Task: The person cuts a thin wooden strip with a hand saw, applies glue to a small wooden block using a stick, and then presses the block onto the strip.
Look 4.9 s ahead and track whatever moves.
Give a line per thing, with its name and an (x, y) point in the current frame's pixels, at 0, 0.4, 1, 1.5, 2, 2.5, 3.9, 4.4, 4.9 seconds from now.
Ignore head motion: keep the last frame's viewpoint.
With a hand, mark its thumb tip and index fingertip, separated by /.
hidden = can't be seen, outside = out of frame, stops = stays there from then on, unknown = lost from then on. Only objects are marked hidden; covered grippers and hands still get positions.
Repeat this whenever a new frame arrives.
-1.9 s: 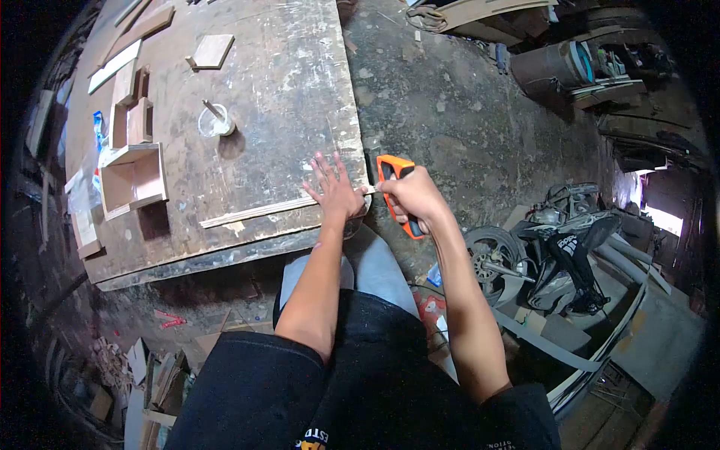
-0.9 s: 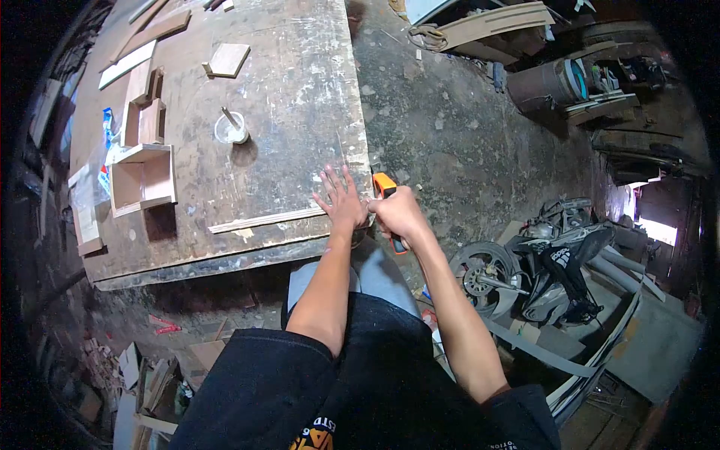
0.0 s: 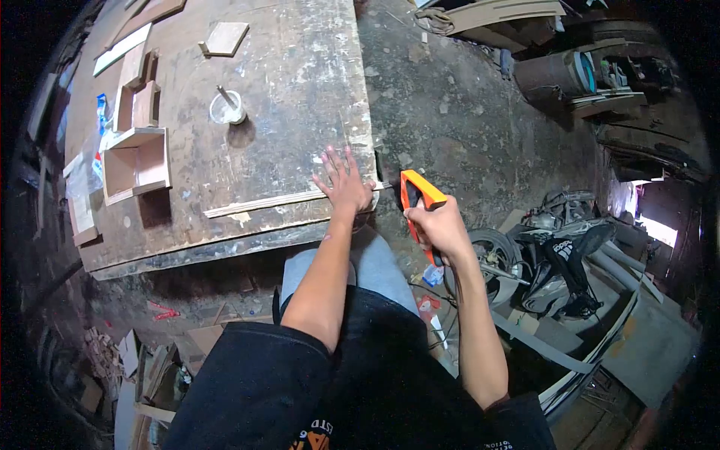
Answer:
orange-handled hand saw: (413, 193) (403, 186) (403, 198) (407, 201) (412, 210) (413, 197) (403, 204) (397, 200) (396, 209)
right hand: (408, 212)/(419, 225) (396, 199)/(406, 209) (395, 219)/(402, 228) (398, 225)/(407, 234) (402, 237)/(414, 250) (411, 231)/(423, 246) (395, 225)/(404, 238) (389, 217)/(399, 231) (382, 230)/(392, 243)

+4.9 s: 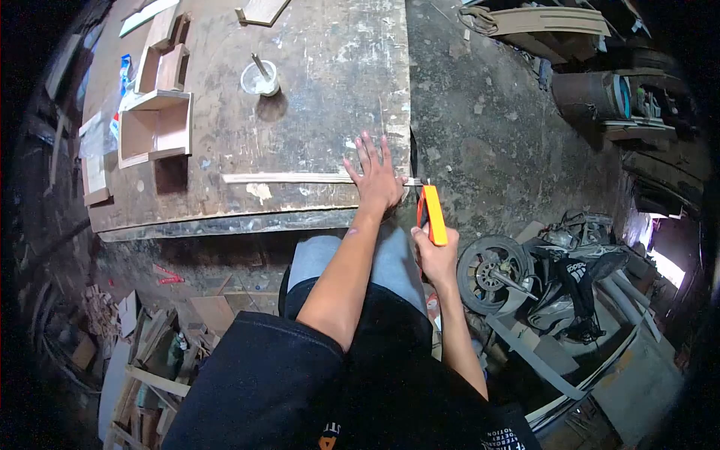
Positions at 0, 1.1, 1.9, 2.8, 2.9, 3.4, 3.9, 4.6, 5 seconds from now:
orange-handled hand saw: (429, 208) (439, 181) (437, 204) (437, 209) (436, 198) (433, 198) (437, 180) (448, 200) (445, 190)
right hand: (411, 228)/(419, 243) (426, 195)/(428, 207) (425, 222)/(431, 236) (423, 229)/(428, 243) (424, 218)/(429, 236) (418, 226)/(423, 239) (420, 203)/(424, 216) (428, 214)/(435, 226) (430, 204)/(437, 214)

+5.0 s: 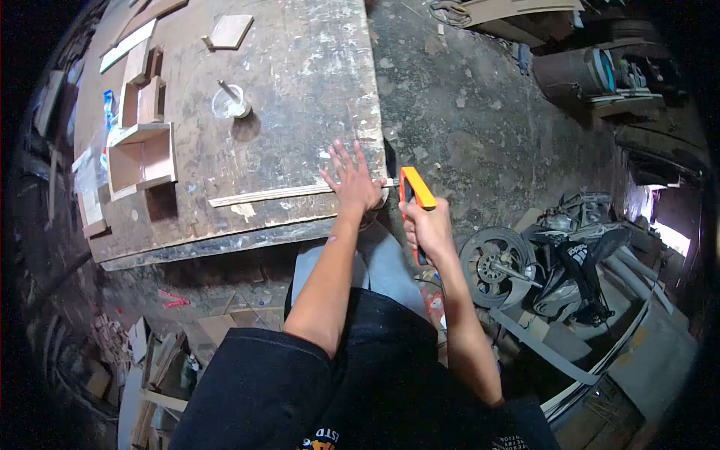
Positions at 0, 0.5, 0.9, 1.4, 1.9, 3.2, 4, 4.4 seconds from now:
orange-handled hand saw: (412, 188) (411, 198) (421, 227) (483, 179) (440, 85) outside stops
long thin plywood strip: (304, 190) (303, 190) (305, 187) (308, 190) (304, 232) (382, 76) (278, 1) outside
left hand: (383, 179)/(352, 141) (385, 180)/(354, 142) (381, 181)/(350, 143) (372, 193)/(374, 175) (348, 211)/(345, 187) outside outside outside
right hand: (402, 204)/(410, 214) (400, 218)/(411, 230) (411, 252)/(421, 265) (492, 232)/(499, 245) (431, 124)/(444, 123) outside outside outside

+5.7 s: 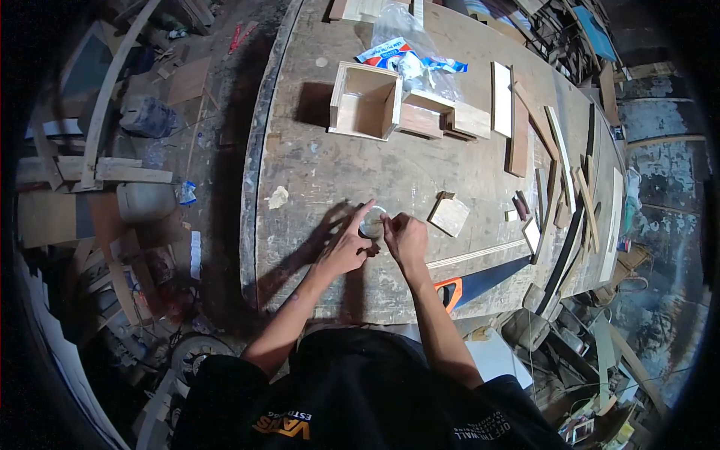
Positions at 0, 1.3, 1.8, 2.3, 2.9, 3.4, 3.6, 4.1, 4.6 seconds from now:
small plywood block: hidden (418, 296) (435, 309) (425, 308) (440, 317) (447, 328) (454, 335) (454, 334) (447, 329)
curled red-brown sandpaper with white back: (522, 206) (543, 218) (457, 305) (445, 315) (470, 311) (470, 311) (464, 321) (467, 319) (464, 324)
left hand: (364, 252)/(367, 252) (414, 299)/(412, 295) (437, 306)/(436, 309) (421, 308)/(422, 307) (439, 311)/(440, 305) (446, 335)/(447, 327) (450, 338)/(451, 333) (453, 334)/(451, 330) (453, 330)/(450, 323)
right hand: (384, 217)/(395, 227) (539, 219)/(539, 217) (468, 322)/(461, 305) (467, 327)/(452, 312) (472, 328)/(472, 313) (476, 336)/(473, 327) (468, 343)/(469, 337) (467, 338)/(470, 334) (477, 340)/(474, 320)

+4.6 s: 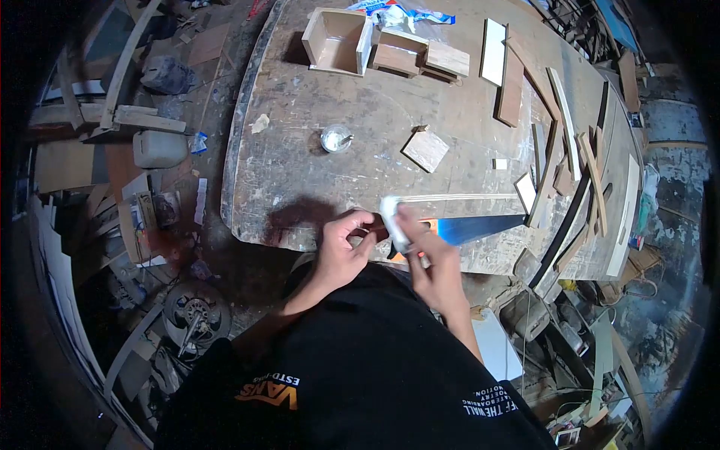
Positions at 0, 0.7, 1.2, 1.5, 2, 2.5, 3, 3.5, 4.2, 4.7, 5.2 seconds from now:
small plywood block: (377, 228) (364, 219) (358, 218) (368, 218) (373, 242) (369, 233) (369, 223) (362, 206) (352, 213) (376, 219) (375, 219)
curled red-brown sandpaper with white back: (394, 222) (384, 243) (410, 227) (389, 244) (413, 213) (387, 237) (391, 224) (372, 240) (370, 209) (429, 190) (378, 224)
left hand: (383, 231)/(381, 223) (362, 222)/(365, 216) (347, 213)/(353, 205) (354, 222)/(368, 212) (364, 238)/(368, 232) (359, 234)/(360, 227) (356, 220)/(355, 211) (354, 201)/(351, 195) (359, 207)/(360, 198) (363, 218)/(370, 214) (365, 219)/(372, 214)
right hand: (415, 252)/(404, 217) (414, 270)/(398, 237) (421, 259)/(410, 222) (405, 269)/(391, 234) (424, 252)/(416, 208) (402, 261)/(390, 223) (392, 254)/(389, 226) (396, 260)/(378, 230) (403, 232)/(385, 193) (431, 221)/(432, 179) (399, 242)/(382, 216)

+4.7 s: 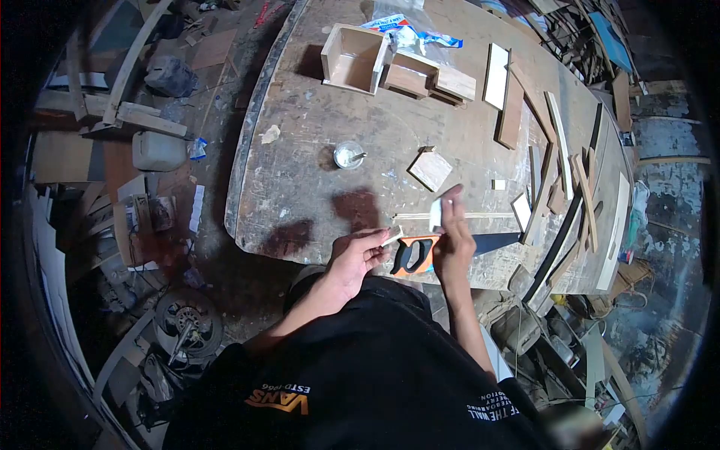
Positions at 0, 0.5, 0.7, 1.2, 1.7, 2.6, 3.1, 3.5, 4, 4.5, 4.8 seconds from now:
small plywood block: (393, 235) (392, 235) (392, 234) (391, 238) (396, 250) (398, 247) (393, 253) (396, 253) (401, 253) (388, 239) (361, 239)
curled red-brown sandpaper with white back: (442, 209) (395, 241) (431, 224) (410, 225) (404, 227) (421, 257) (419, 254) (406, 261) (419, 257) (412, 256) (504, 211)
left hand: (381, 234)/(387, 230) (384, 234)/(389, 230) (381, 234)/(384, 229) (379, 235)/(385, 231) (390, 246)/(395, 242) (393, 254)/(393, 243) (383, 258)/(388, 246) (386, 256)/(391, 245) (388, 255)/(394, 245) (377, 243)/(380, 234) (358, 240)/(359, 239)
right hand: (442, 238)/(446, 199) (413, 257)/(400, 233) (431, 247)/(432, 216) (421, 244)/(411, 215) (412, 244)/(405, 221) (427, 280)/(418, 243) (427, 280)/(418, 246) (425, 285)/(407, 257) (419, 288)/(418, 252) (420, 285)/(416, 268) (490, 214)/(502, 213)

